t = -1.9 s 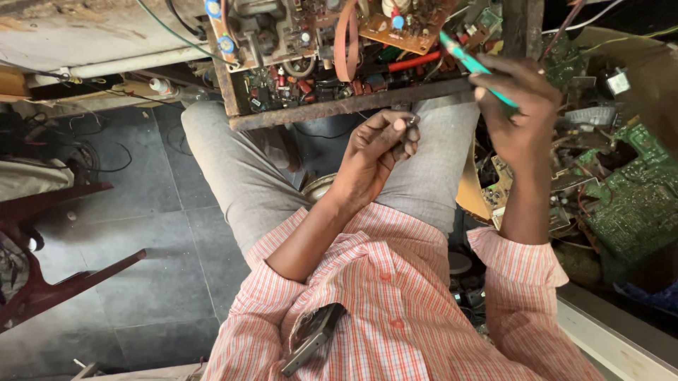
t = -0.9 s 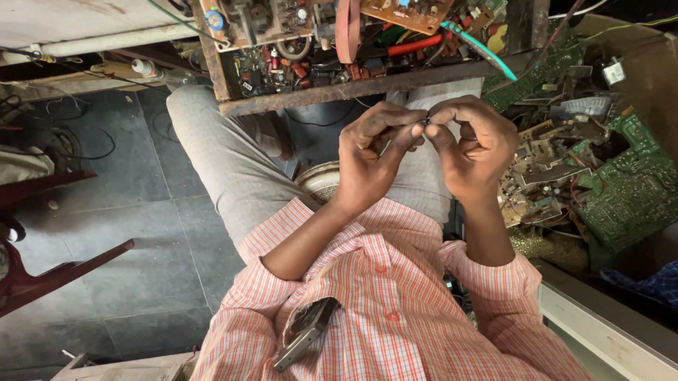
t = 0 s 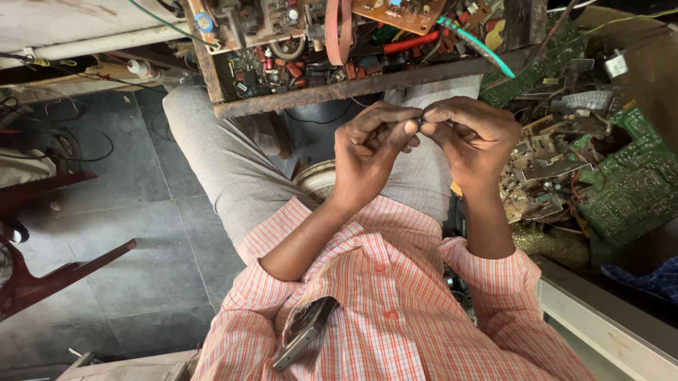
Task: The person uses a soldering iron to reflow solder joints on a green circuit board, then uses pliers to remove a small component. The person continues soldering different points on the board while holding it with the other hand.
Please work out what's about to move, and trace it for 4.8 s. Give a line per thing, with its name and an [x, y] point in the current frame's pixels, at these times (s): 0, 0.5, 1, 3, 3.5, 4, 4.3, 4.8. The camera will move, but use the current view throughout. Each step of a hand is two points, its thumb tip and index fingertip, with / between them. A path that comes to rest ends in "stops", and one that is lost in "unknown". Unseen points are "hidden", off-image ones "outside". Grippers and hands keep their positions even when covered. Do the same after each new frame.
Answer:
small black electronic component: [420, 121] [410, 111] [394, 102] [362, 81] [359, 73] [358, 76] stops
left hand: [411, 127]/[417, 115] [403, 120]/[411, 111] [389, 115]/[385, 95] [356, 87]/[352, 78] [351, 74]/[355, 68] [351, 76]/[355, 68] [350, 74]/[352, 70] [349, 74]/[349, 76]

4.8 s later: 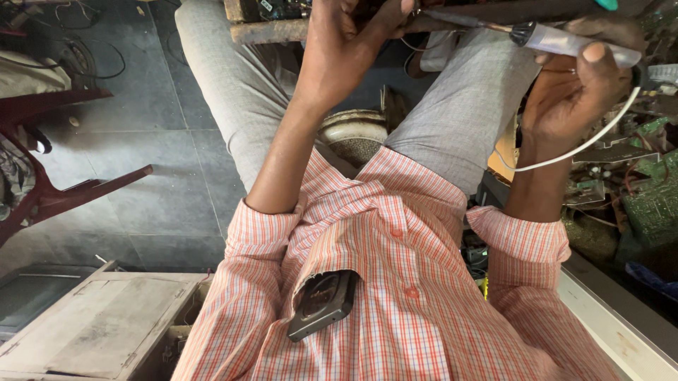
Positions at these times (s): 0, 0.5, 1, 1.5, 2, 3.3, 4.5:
left hand: [404, 2]/[403, 3] [401, 6]/[402, 11] [399, 9]/[400, 12] [397, 12]/[398, 13] [395, 12]/[396, 15] unknown

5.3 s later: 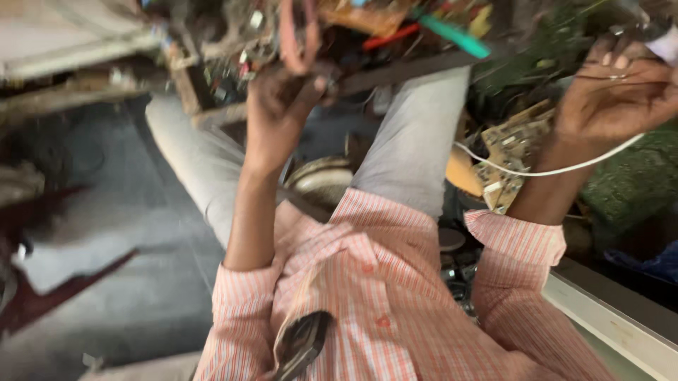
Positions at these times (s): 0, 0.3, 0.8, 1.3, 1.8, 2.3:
soldering iron with white cord: [659, 40] outside hidden hidden hidden hidden
left hand: [320, 85]/[324, 77] [315, 86]/[317, 83] [316, 81]/[321, 74] [315, 83]/[322, 80] [329, 97]/[325, 82] [331, 95]/[332, 86]
right hand: outside/[661, 59] outside unknown

